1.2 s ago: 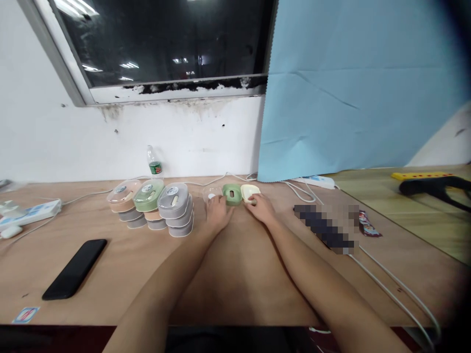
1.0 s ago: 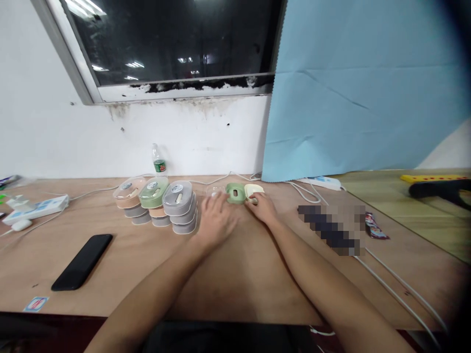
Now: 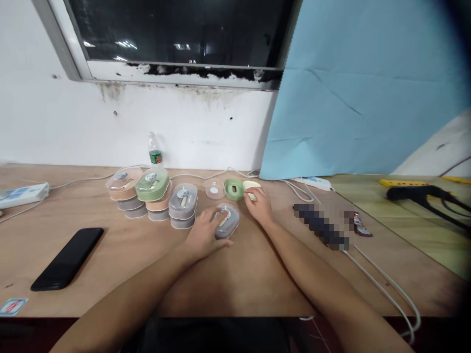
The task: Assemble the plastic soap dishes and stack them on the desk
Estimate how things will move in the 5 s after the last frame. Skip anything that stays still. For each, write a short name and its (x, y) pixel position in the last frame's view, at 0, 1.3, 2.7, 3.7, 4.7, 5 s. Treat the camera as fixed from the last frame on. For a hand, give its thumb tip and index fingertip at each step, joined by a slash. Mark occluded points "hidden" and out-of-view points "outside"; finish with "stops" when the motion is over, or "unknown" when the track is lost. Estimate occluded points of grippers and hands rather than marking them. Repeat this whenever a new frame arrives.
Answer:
clear soap dish lid: (226, 216) (214, 181) (215, 185) stops
gray soap dish body: (227, 223) (224, 222) (224, 211) (236, 185) stops
left hand: (231, 243)/(231, 214) (228, 241)/(222, 217) (219, 221)/(220, 214) (228, 234)/(229, 222) (232, 244)/(230, 226) (233, 248)/(230, 226)
right hand: (246, 194)/(244, 193) (222, 191)/(216, 188) (240, 208)/(234, 202) (242, 195)/(249, 185) (240, 194)/(238, 189) (240, 195)/(236, 189)

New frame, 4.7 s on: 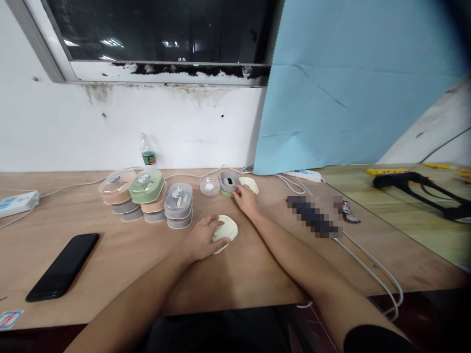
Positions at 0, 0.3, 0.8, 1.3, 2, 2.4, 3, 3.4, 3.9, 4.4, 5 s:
cream soap dish tray: (225, 231) (225, 231) (222, 220) (221, 201) (251, 182) stops
clear soap dish lid: (178, 196) (178, 196) (178, 196) (178, 196) (180, 193) (180, 192) (203, 199) (220, 220) (206, 208) (209, 186) (210, 184)
gray soap dish body: (179, 205) (179, 205) (179, 205) (179, 205) (184, 203) (184, 203) (205, 207) (222, 228) (216, 230) (218, 226) (218, 226)
left hand: (229, 241)/(226, 223) (229, 245)/(226, 223) (224, 235)/(221, 215) (209, 220)/(207, 203) (192, 208)/(190, 196) (191, 209)/(191, 197) (207, 220)/(211, 208) (221, 235)/(227, 222) (197, 208)/(195, 199) (216, 227)/(219, 220) (222, 238)/(222, 226)
right hand: (234, 192)/(232, 187) (235, 192)/(231, 187) (232, 197)/(229, 187) (235, 195)/(233, 192) (256, 184)/(255, 186) (255, 186)/(253, 188) (244, 190)/(242, 186) (234, 197)/(230, 194) (221, 208)/(218, 199) (222, 186)/(220, 185) (222, 191)/(221, 186)

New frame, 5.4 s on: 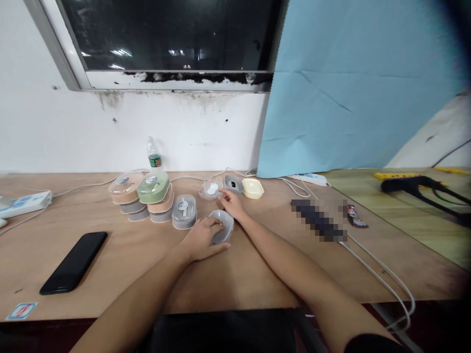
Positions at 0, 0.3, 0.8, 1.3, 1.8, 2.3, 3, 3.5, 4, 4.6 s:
gray soap dish body: (222, 226) (223, 226) (222, 225) (222, 226) (212, 207) (222, 196) (234, 182) (233, 181) (236, 178) (234, 182)
left hand: (230, 248)/(228, 230) (230, 248)/(228, 230) (230, 248)/(229, 231) (226, 245)/(223, 222) (211, 217)/(210, 205) (225, 235)/(224, 218) (226, 237)/(226, 222) (227, 244)/(226, 226) (227, 253)/(226, 228) (226, 253)/(226, 228)
right hand: (220, 197)/(218, 191) (209, 203)/(211, 193) (218, 194)/(215, 188) (223, 195)/(220, 192) (222, 201)/(217, 190) unknown

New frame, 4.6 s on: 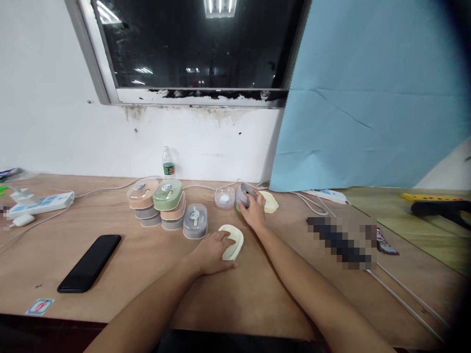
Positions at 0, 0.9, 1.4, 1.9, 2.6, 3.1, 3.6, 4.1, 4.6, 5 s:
cream soap dish tray: (231, 241) (232, 241) (232, 241) (230, 237) (246, 216) (259, 206) (270, 197) stops
clear soap dish lid: (195, 217) (195, 217) (195, 217) (195, 217) (195, 217) (198, 212) (224, 227) (223, 216) (221, 204) (222, 196)
gray soap dish body: (195, 226) (195, 226) (195, 226) (195, 226) (195, 226) (198, 219) (225, 234) stops
left hand: (237, 268)/(237, 242) (236, 265)/(237, 241) (236, 265)/(238, 242) (236, 256)/(236, 239) (227, 234)/(230, 223) (219, 233)/(213, 219) (230, 247)/(224, 222) (218, 223)/(215, 212) (193, 212)/(201, 202) (222, 226)/(217, 215)
right hand: (241, 203)/(244, 194) (245, 205)/(244, 195) (245, 206)/(242, 197) (241, 204)/(244, 193) (258, 208)/(254, 211) unknown

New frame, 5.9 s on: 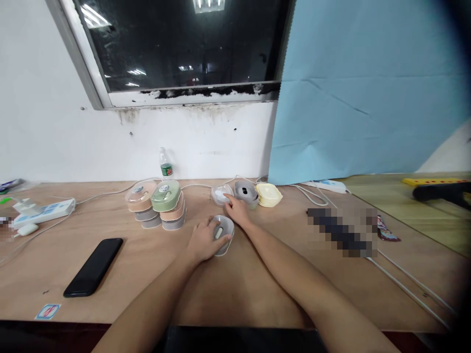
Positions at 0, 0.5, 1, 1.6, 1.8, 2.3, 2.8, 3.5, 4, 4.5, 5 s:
gray soap dish body: (223, 233) (222, 232) (223, 233) (218, 225) (212, 216) (214, 213) (208, 209) (214, 212) (215, 214) (216, 214) (200, 209)
cream soap dish tray: hidden hidden hidden hidden hidden (220, 221) (249, 181) (263, 187) (278, 192) (275, 192) (270, 192)
left hand: (230, 238)/(222, 223) (232, 250)/(223, 226) (231, 249)/(223, 227) (226, 237)/(219, 221) (217, 221)/(211, 212) (210, 215)/(212, 213) (211, 217)/(209, 209) (215, 222)/(217, 222) (218, 224)/(218, 218) (218, 225)/(218, 217) (197, 223)/(194, 199)
right hand: (226, 203)/(223, 195) (226, 206)/(225, 200) (227, 205)/(224, 201) (228, 204)/(226, 197) (225, 207)/(223, 198) (231, 208)/(226, 207) (252, 197)/(254, 200) (274, 194)/(277, 196) (288, 193)/(293, 193) unknown

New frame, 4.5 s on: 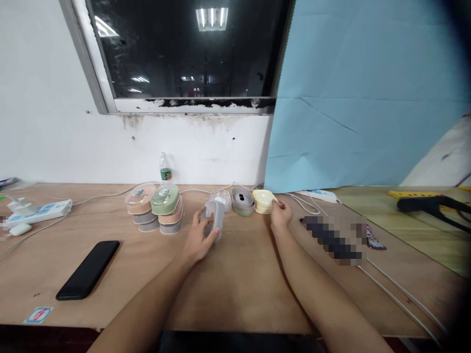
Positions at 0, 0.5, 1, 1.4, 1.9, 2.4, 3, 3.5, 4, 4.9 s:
gray soap dish body: (215, 219) (199, 212) (248, 186) (242, 195) stops
clear soap dish lid: (165, 195) (165, 195) (168, 194) (168, 194) (180, 197) (223, 231) (210, 219) (220, 198) stops
green soap dish body: (166, 204) (166, 204) (170, 203) (171, 203) (183, 205) (223, 239) (215, 240) (215, 240) (211, 242) (211, 225)
left hand: (217, 228)/(216, 221) (197, 225)/(195, 202) (180, 204)/(168, 194) (180, 206)/(169, 194) (189, 212)/(184, 202) (226, 251)/(222, 225) (193, 216)/(201, 214) (205, 219)/(201, 208) (214, 228)/(212, 223) (210, 225)/(211, 217)

